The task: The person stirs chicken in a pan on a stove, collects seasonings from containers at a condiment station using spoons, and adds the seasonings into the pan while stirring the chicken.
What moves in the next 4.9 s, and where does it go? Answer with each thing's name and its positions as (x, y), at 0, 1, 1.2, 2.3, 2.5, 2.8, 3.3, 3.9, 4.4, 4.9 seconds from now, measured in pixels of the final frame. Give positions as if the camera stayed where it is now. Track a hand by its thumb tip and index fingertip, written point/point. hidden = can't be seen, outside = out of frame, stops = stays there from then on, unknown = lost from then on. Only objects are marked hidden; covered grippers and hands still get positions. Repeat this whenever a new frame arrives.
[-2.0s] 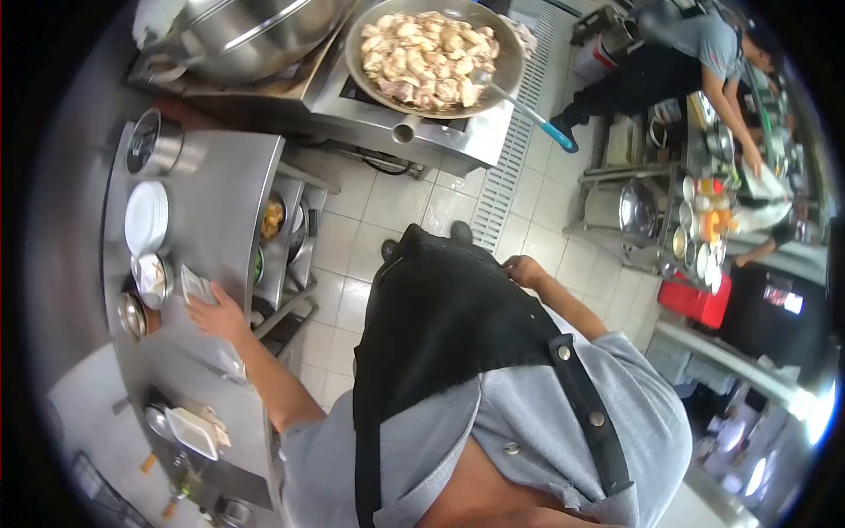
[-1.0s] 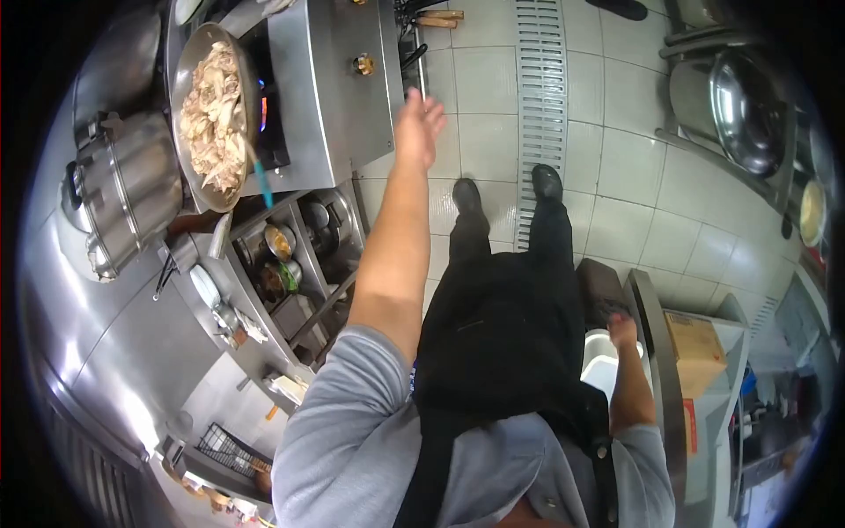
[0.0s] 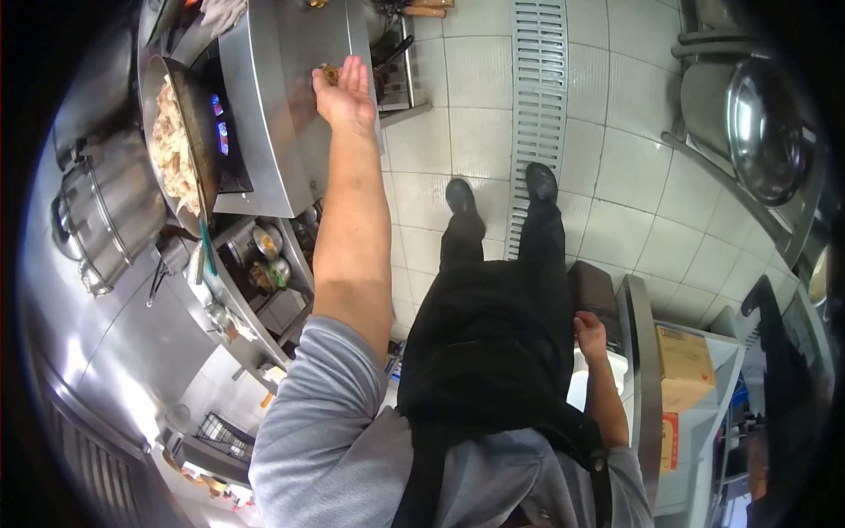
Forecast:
brass stove knob: (329, 74) (328, 75) (328, 74) (323, 76) (324, 75) (323, 75) (324, 74) (321, 75) (269, 104) hidden
left hand: (309, 74)/(333, 69) (310, 70)/(325, 70) (312, 71)/(328, 72) (308, 71)/(329, 74) (307, 71)/(327, 71) (308, 72)/(330, 72) (305, 72)/(332, 74) (307, 72)/(338, 70) (448, 301)/(445, 258) outside
right hand: (572, 318)/(572, 315) (573, 317)/(572, 313) (572, 318)/(572, 314) (574, 316)/(574, 311) (575, 315)/(574, 311) (575, 316)/(575, 312) (574, 315)/(574, 312) (573, 315)/(573, 311) (650, 284)/(650, 264) unknown

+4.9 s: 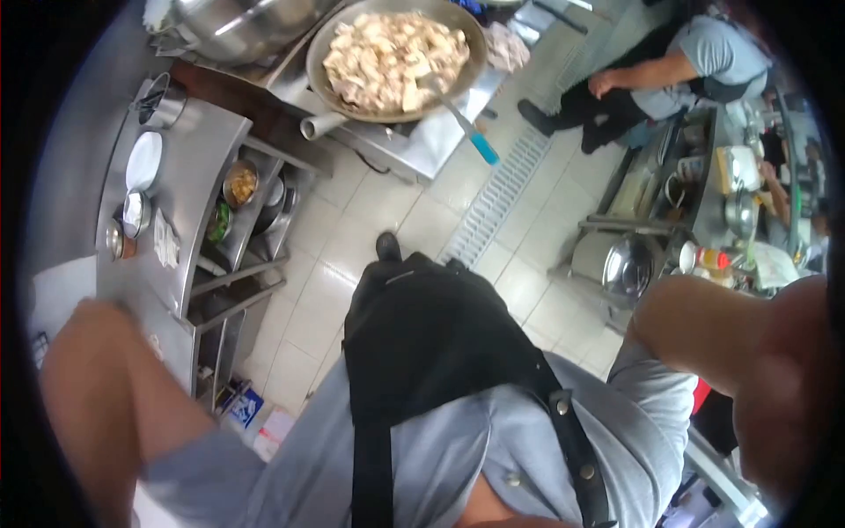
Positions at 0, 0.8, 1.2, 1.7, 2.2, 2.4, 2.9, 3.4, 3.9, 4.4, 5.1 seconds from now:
metal spatula with blue handle: (457, 115) (442, 99) (467, 29) (477, 52) (448, 55) (448, 58) (422, 27) (435, 48) (458, 54) (448, 52) (437, 71)

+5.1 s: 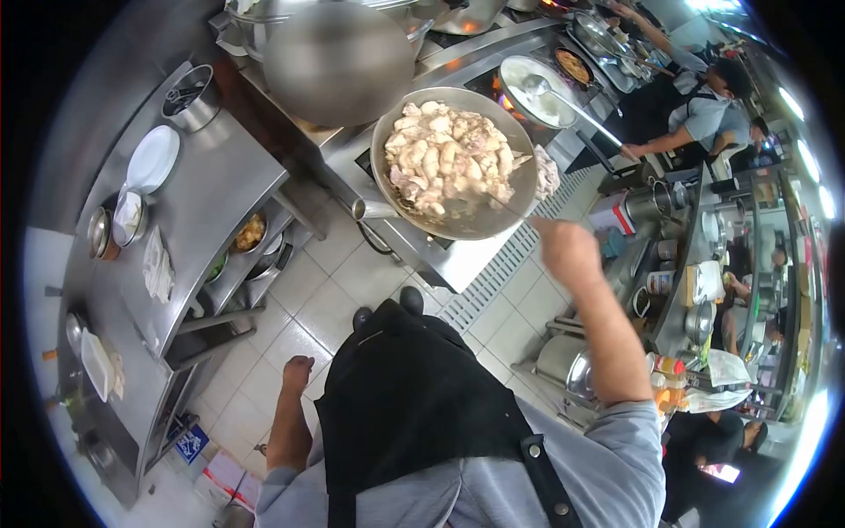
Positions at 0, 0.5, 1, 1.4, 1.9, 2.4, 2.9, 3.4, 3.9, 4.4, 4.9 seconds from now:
metal spatula with blue handle: (506, 209) (540, 152) (526, 153) (544, 139) (508, 139) (449, 136) (498, 119) (483, 116) (449, 141) (437, 171) (448, 185)
left hand: (307, 359)/(305, 362) (312, 362)/(311, 364) (332, 379)/(327, 385) (320, 342)/(316, 342) (327, 390)/(323, 389) (315, 360)/(312, 360) (311, 380)/(310, 383) (305, 362)/(303, 363) (311, 373)/(309, 377) (302, 355)/(301, 357) (295, 383)/(294, 378)
right hand: (549, 237)/(533, 222) (571, 143)/(565, 139) (541, 161)/(537, 158) (586, 162)/(576, 151) (541, 155)/(530, 151) (482, 149)/(476, 144) (538, 138)/(543, 130) (516, 133)/(517, 122) (496, 163)/(491, 152) (478, 195)/(470, 188) (471, 212)/(472, 206)

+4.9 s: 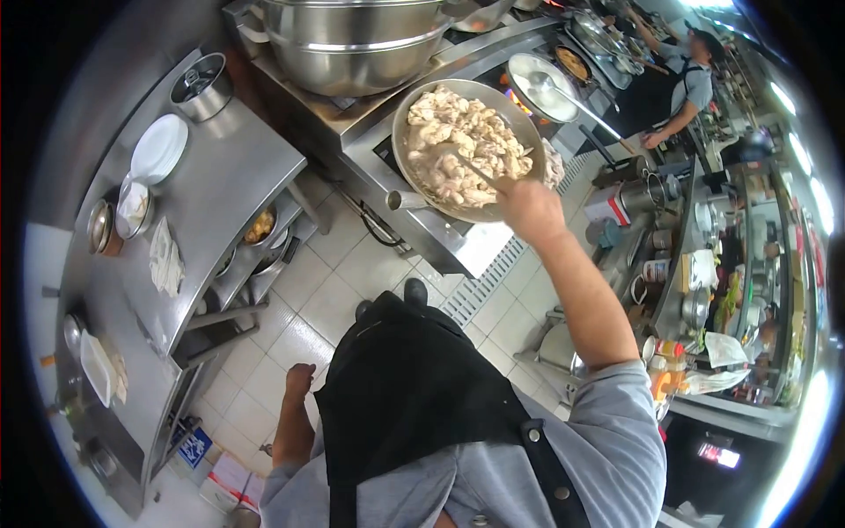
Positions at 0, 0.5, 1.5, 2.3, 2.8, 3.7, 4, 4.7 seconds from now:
metal spatula with blue handle: (477, 172) (516, 167) (517, 155) (568, 190) (551, 206) (550, 143) (476, 140) (502, 135)
left hand: (308, 376)/(307, 371) (308, 352)/(307, 354) (345, 357)/(340, 361) (333, 344)/(329, 346) (328, 353)/(324, 356) (327, 360)/(324, 363) (318, 342)/(319, 344) (184, 259)/(166, 252)
right hand: (499, 196)/(498, 192) (524, 173)/(522, 170) (532, 157)/(534, 162) (608, 223)/(604, 211) (584, 227)/(579, 216) (590, 170)/(577, 150) (505, 155)/(498, 150) (541, 168)/(532, 152)

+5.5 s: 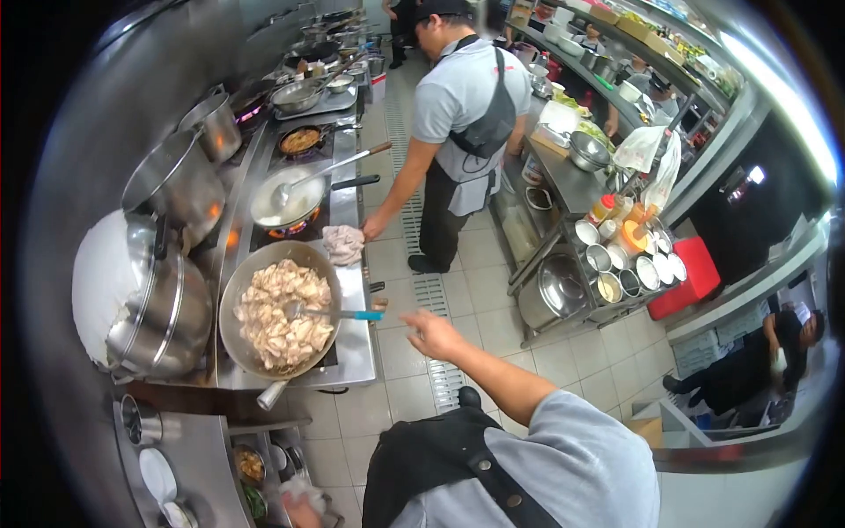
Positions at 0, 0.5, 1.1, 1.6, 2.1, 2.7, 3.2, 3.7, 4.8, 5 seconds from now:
metal spatula with blue handle: (335, 314) (335, 314) (335, 314) (335, 314) (335, 314) (335, 314) (335, 314) (335, 314) (318, 306) (302, 289)
white wiping cloth: (302, 492) (491, 313) (568, 175) (576, 181) (591, 182) (582, 185) stops
left hand: (299, 493)/(286, 488) (498, 309)/(488, 298) (568, 179)/(566, 164) (579, 186)/(580, 178) (595, 180)/(594, 174) (464, 350)/(451, 355) (461, 421)/(454, 427) (429, 481)/(427, 481) (384, 485)/(384, 485) (389, 502)/(389, 502)
right hand: (410, 340)/(399, 320) (581, 397)/(580, 392) (573, 410)/(571, 412) (566, 390)/(560, 392) (579, 356)/(575, 358) (593, 323)/(590, 328) (560, 335)/(561, 336) (390, 305)/(379, 292) (332, 305)/(320, 304) (315, 280)/(309, 277)

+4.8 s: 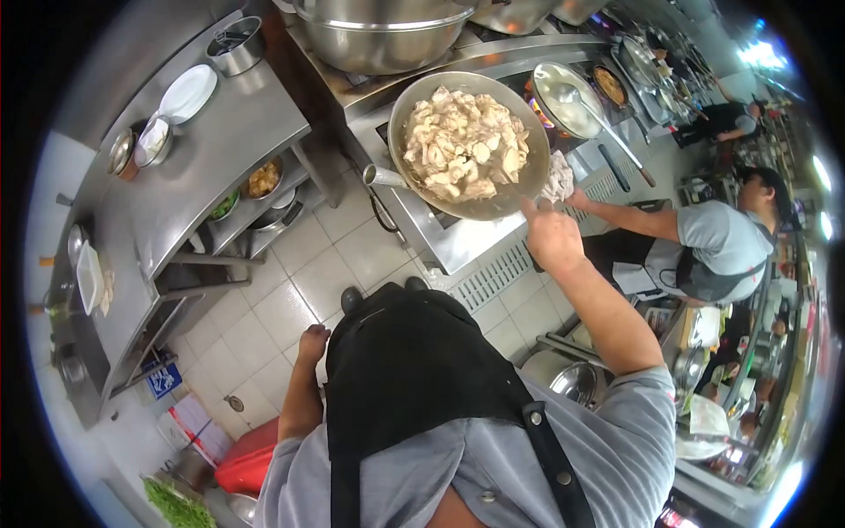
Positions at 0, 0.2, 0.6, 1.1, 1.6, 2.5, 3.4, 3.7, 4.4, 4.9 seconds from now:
metal spatula with blue handle: (515, 198) (538, 181) (554, 169) (503, 168) (542, 177) (540, 156) (524, 161) (527, 162) (527, 168) (531, 162)
left hand: (324, 330)/(322, 328) (304, 339)/(303, 338) (282, 331)/(281, 330) (309, 354)/(309, 354) (313, 320)/(311, 320) (312, 334)/(311, 335) (313, 345)/(313, 349) (318, 357)/(314, 355) (310, 332)/(306, 332) (316, 353)/(312, 353)
right hand: (536, 221)/(528, 206) (572, 202)/(566, 191) (568, 189)/(585, 175) (508, 176)/(513, 180) (561, 188)/(561, 196) (580, 187)/(568, 173) (544, 160)/(540, 160) (546, 171)/(542, 171) (571, 198)/(558, 185) (573, 190)/(554, 172)

